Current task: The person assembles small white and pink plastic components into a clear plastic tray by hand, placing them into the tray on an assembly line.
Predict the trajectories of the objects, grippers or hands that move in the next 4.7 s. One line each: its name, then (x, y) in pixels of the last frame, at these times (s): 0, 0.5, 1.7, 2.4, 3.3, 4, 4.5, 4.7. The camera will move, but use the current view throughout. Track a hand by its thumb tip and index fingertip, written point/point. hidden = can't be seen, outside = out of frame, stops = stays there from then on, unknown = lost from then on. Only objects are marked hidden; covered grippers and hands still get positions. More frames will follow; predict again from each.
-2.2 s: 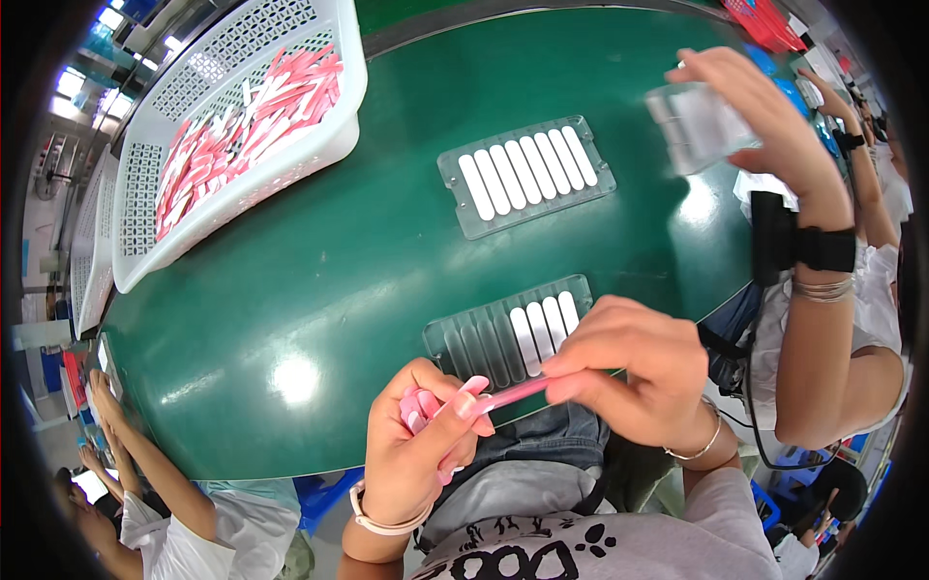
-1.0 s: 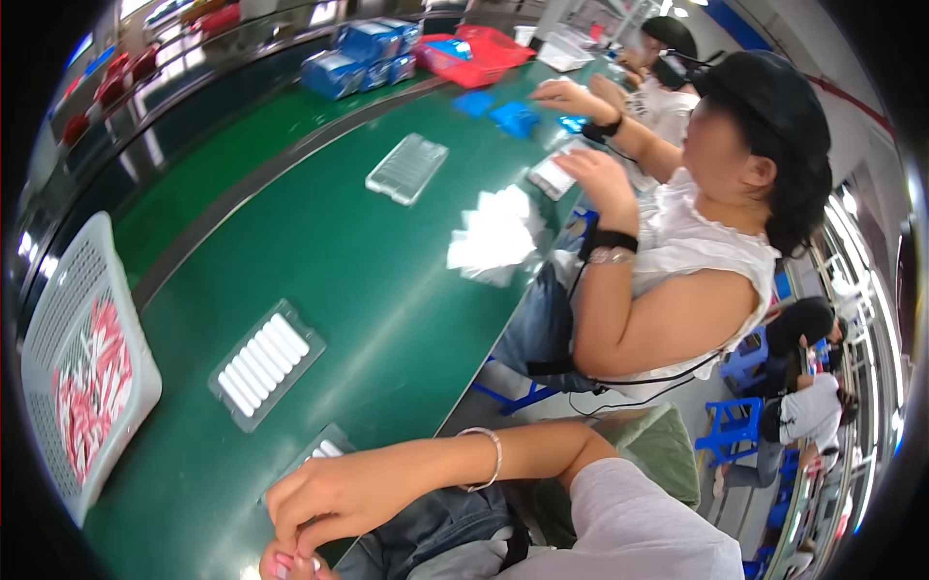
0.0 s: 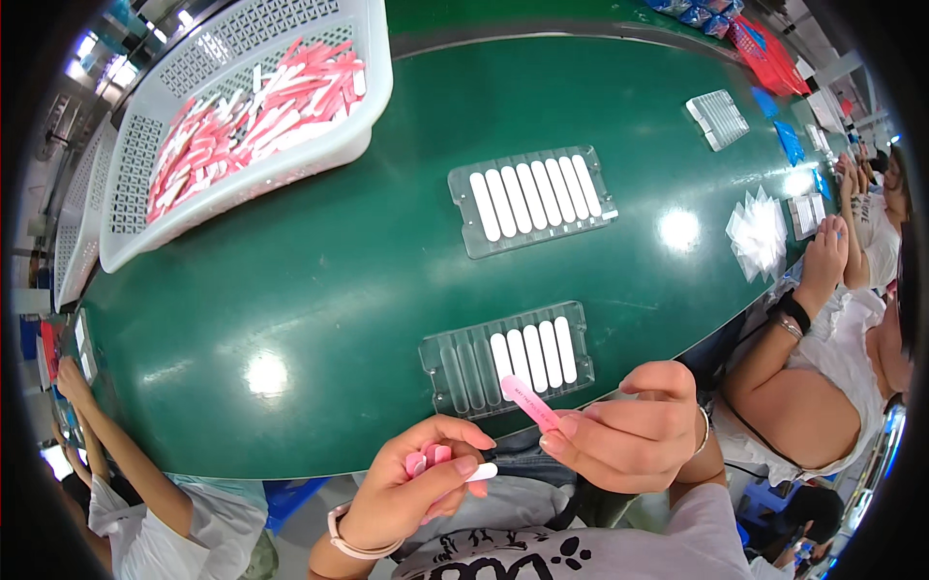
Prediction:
bunch of pink and white strips: (433, 463) (417, 455) (444, 479) (410, 463) (398, 458) (390, 480) (424, 486) (424, 483)
pink and white strip: (533, 405) (494, 376) (501, 354) (501, 354) (501, 354) (492, 380) (490, 371) (490, 371)
pink and white strip: (476, 473) (470, 463) (505, 474) (505, 451) (508, 373) (473, 380) stops
pink and white strip: hidden hidden hidden hidden hidden hidden (426, 483) (471, 456)
left hand: (469, 461)/(487, 440) (456, 455)/(467, 445) (471, 484)/(440, 448) (470, 459)/(445, 424) (438, 435)/(450, 417) (401, 450)/(418, 408) (382, 425)/(444, 396) (433, 439)/(463, 447)
right hand: (566, 432)/(561, 438) (510, 365)/(499, 350) (601, 489)/(603, 482) (532, 453)/(529, 436) (546, 366)/(549, 361) (507, 374)/(490, 327) (461, 461)/(466, 438) (484, 445)/(494, 432)

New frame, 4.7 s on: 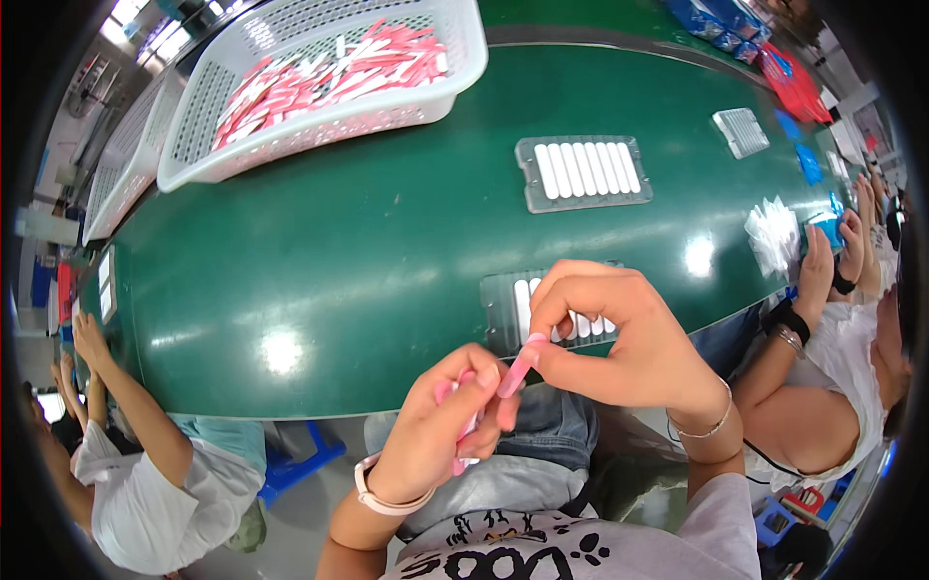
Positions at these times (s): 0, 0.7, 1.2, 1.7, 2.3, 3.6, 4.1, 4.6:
clear plastic tray: (552, 306) (552, 306) (541, 310) (420, 253) (578, 186) (586, 179) stops
clear plastic tray: (740, 132) (740, 132) (740, 132) (740, 132) (739, 122) (579, 277) stops
bunch of pink and white strips: (462, 413) (470, 432) (484, 428) (341, 342) hidden (513, 323) (468, 280) (480, 301)
pink and white strip: (549, 311) (549, 311) (549, 311) (417, 254) (573, 187) (588, 175) stops
pink and white strip: (537, 302) (537, 302) (537, 302) (419, 255) (576, 179) stops
pink and white strip: (523, 307) (523, 307) (523, 307) (403, 267) (561, 181) stops
pink and white strip: (520, 368) (505, 314) (497, 316) (371, 287) (531, 191) (549, 177) stops
pink and white strip: hidden hidden hidden hidden hidden (522, 334) (577, 367) (581, 302)
left hand: (478, 365)/(503, 380) (502, 405)/(499, 343) (480, 414)/(498, 339) (389, 337)/(345, 267) (538, 238)/(517, 168) (484, 231)/(507, 288) (474, 224)/(498, 282) (542, 283)/(546, 305)
right hand: (528, 368)/(537, 358) (505, 304)/(521, 290) (563, 361)/(551, 285) (512, 240)/(487, 148) (704, 157)/(677, 107) (557, 383)/(546, 354) (583, 401)/(587, 408) (581, 357)/(599, 307)

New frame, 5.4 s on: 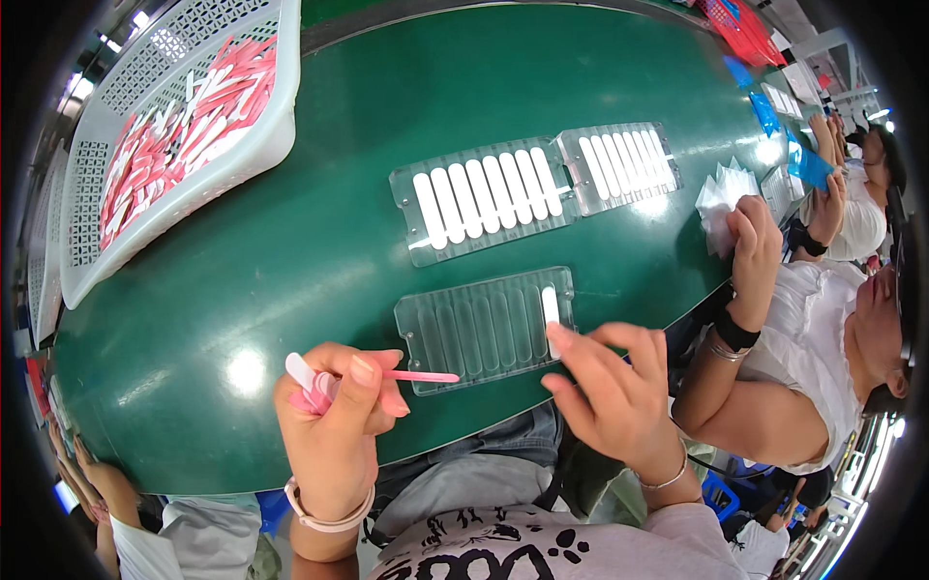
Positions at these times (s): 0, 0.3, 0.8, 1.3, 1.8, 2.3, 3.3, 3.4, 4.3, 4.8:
bunch of pink and white strips: (315, 389) (370, 395) (392, 422) (406, 424) (402, 433) (335, 434) (342, 424) (344, 423) (392, 446) (414, 427)
pink and white strip: (421, 377) (478, 401) (533, 320) stops
pink and white strip: hidden hidden hidden hidden (400, 454) (447, 485) (523, 325) stops
pink and white strip: hidden hidden hidden hidden hidden hidden hidden hidden (464, 420) (537, 334)
left hand: (364, 352)/(385, 366) (410, 363)/(444, 377) (340, 357)/(427, 367) (377, 363)/(423, 381) (345, 344)/(388, 375) (271, 364)/(312, 391) (270, 359)/(305, 379) (273, 357)/(308, 377) (427, 408)/(459, 407) (387, 389)/(430, 416)
right hand: (563, 372)/(562, 340) (513, 417)/(526, 363) (540, 368)/(550, 343) (470, 470)/(471, 444) (442, 485)/(425, 488) (473, 470)/(473, 472) (543, 317)/(545, 264) (543, 316)/(548, 263) (480, 434)/(477, 423) (558, 341)/(555, 334)

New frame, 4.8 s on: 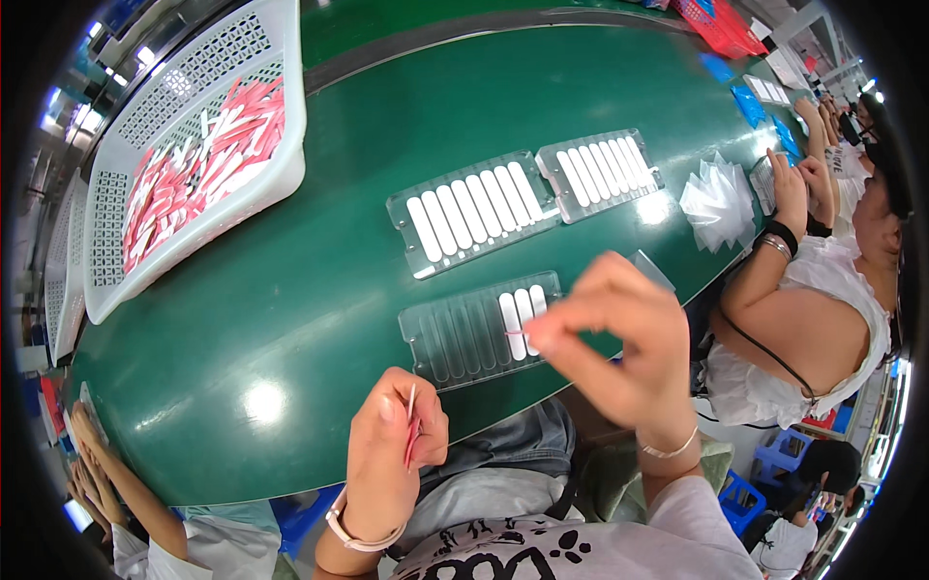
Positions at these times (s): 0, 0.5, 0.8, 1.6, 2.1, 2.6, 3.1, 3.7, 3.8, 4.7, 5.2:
bunch of pink and white strips: (412, 428) (411, 446) (422, 468) (394, 448) (376, 434) (401, 448) (431, 434) (397, 436) (395, 443) (309, 439) (320, 437)
pink and white strip: (523, 332) (499, 319) (498, 326) stops
pink and white strip: hidden (428, 426) (441, 453) (484, 332) (496, 331) (479, 337) (484, 330) stops
pink and white strip: hidden hidden hidden hidden hidden hidden hidden (467, 427) (463, 425) (495, 298) (477, 344)
pink and white strip: hidden hidden hidden hidden hidden hidden hidden hidden hidden (385, 398) (405, 401)
left hand: (385, 390)/(429, 419) (452, 436)/(462, 424) (472, 452)/(485, 450) (444, 439)/(446, 471) (401, 405)/(419, 439) (365, 374)/(405, 415) (391, 371)/(451, 365) (424, 406)/(472, 400) (419, 409)/(471, 397) (334, 399)/(357, 408) (348, 403)/(363, 404)
right hand: (543, 337)/(537, 329) (502, 314)/(508, 283) (482, 433)/(464, 427) (507, 309)/(512, 303) (508, 386)/(503, 331) (491, 419)/(488, 353) (455, 439)/(437, 391) (504, 408)/(509, 399) (497, 405)/(500, 395) (545, 332)/(530, 295) (517, 388)/(496, 368)

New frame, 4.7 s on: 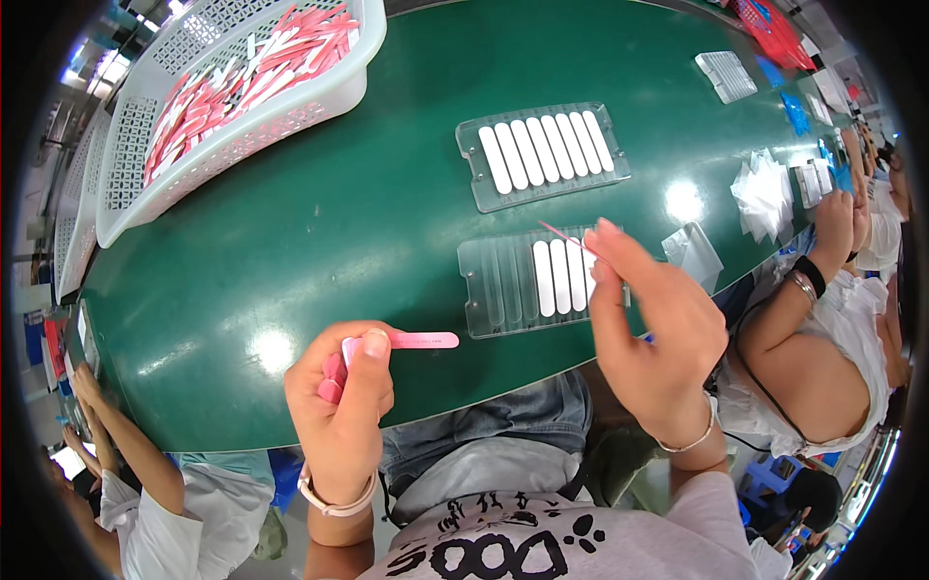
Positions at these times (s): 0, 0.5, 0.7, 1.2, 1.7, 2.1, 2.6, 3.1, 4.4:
bunch of pink and white strips: (337, 374) (349, 374) (366, 370) (412, 384) (406, 376) (423, 373) (438, 376) (341, 389) hidden
pink and white strip: (566, 236) (534, 287) stops
pink and white strip: (421, 341) (442, 347) (460, 349) (501, 354) (519, 281) (498, 289) (502, 290) (502, 290) (493, 280)
pink and white strip: hidden hidden hidden hidden hidden hidden (470, 373) hidden (551, 426)
left hand: (374, 329)/(396, 343) (387, 337)/(403, 340) (410, 339)/(424, 343) (459, 354)/(474, 354) (431, 334)/(461, 327) (464, 350)/(449, 316) (490, 368)/(468, 332) (322, 339)/(350, 367) (468, 361)/(493, 307)
right hand: (610, 281)/(605, 236) (568, 342)/(552, 315) (545, 354)/(534, 293) (525, 387)/(521, 339) (541, 328)/(544, 313) (516, 334)/(513, 311) (520, 371)/(507, 364) (525, 354)/(535, 337) (558, 427)/(556, 416)

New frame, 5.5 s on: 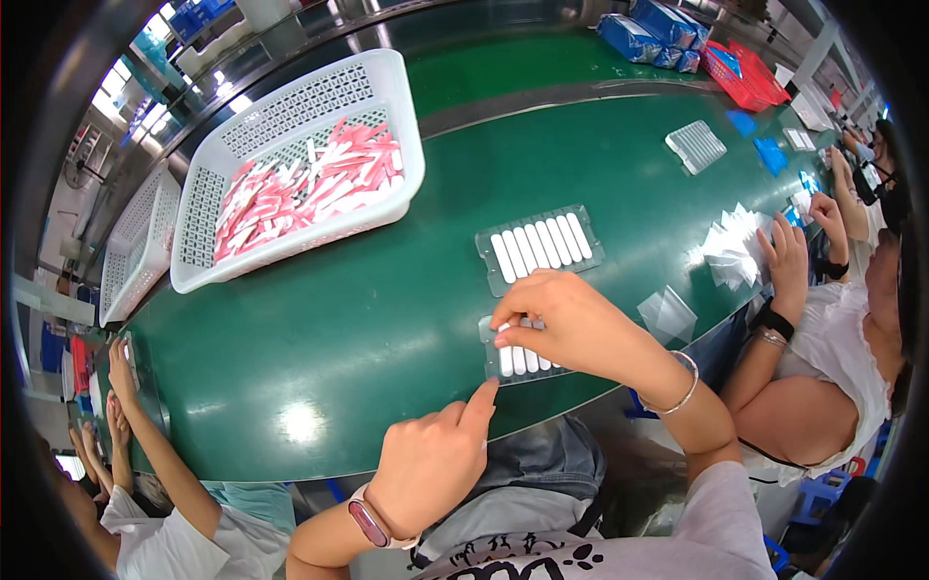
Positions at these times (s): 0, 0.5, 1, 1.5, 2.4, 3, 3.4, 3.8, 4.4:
clear plastic tray: (540, 348) (544, 342) (403, 310) (511, 245) stops
clear plastic tray: (695, 146) (695, 146) (695, 146) (694, 135) (450, 363) (447, 353) stops
bunch of pink and white strips: hidden hidden (249, 310) (269, 349) (359, 368) (349, 358) (341, 378) (339, 370) (356, 379)
pink and white strip: hidden (589, 338) (573, 284) (554, 230) stops
pink and white strip: hidden (578, 339) (562, 288) (543, 233) stops
pink and white strip: hidden (566, 340) (432, 295) (531, 236) stops
pink and white strip: hidden (553, 342) (420, 298) (520, 239) stops
pink and white strip: hidden (541, 342) (405, 303) (508, 242) stops
pink and white strip: (530, 354) (529, 344) (393, 310) (497, 245) stops
pink and white strip: (518, 357) (516, 347) (380, 317) (486, 248) stops
pink and white strip: (505, 349) (503, 347) (362, 323) (474, 251) stops
pink and white strip: hidden hidden hidden hidden (400, 366) (390, 349) (502, 304) (500, 357) (511, 350)
pink and white strip: hidden hidden hidden hidden hidden hidden hidden (352, 349) (390, 355)
left hand: (479, 417)/(488, 385) (457, 419)/(504, 362) (274, 290)/(280, 288) (247, 279)/(261, 313) (397, 356)/(408, 367) (380, 338)/(410, 352) (354, 345)/(383, 329) (349, 351)/(369, 305) (396, 363)/(415, 368)
right hand: (505, 341)/(506, 327) (568, 380)/(551, 306) (437, 338)/(395, 266) (672, 173)/(639, 135) (469, 387)/(433, 329) (409, 372)/(405, 338) (515, 331)/(518, 328) (522, 388)/(532, 388) (521, 406)/(524, 361)

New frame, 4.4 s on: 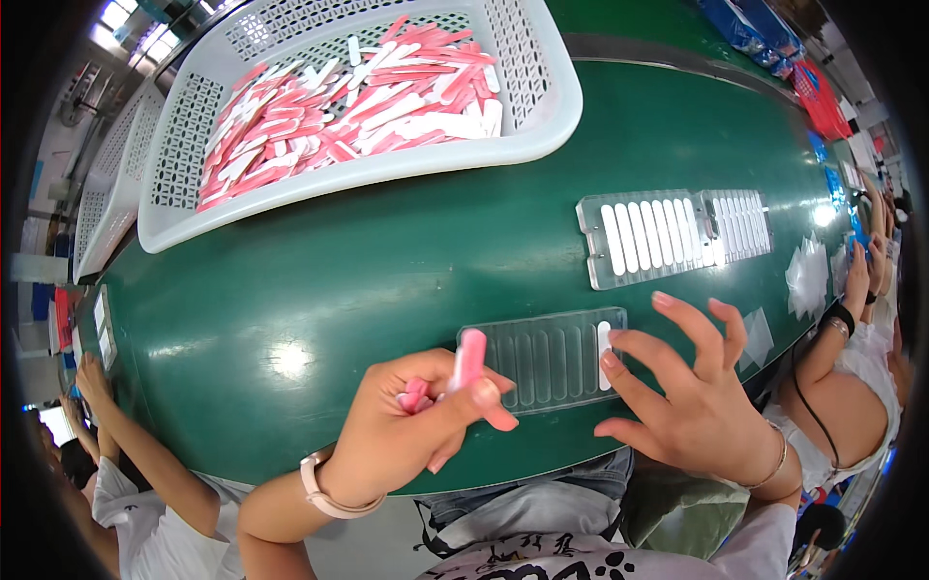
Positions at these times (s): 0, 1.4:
bunch of pink and white strips: (415, 396) (453, 426)
pink and white strip: (467, 362) (589, 356)
left hand: (481, 378)/(499, 380) (509, 425)/(525, 426)
right hand: (611, 425)/(627, 375) (604, 336)/(609, 324)

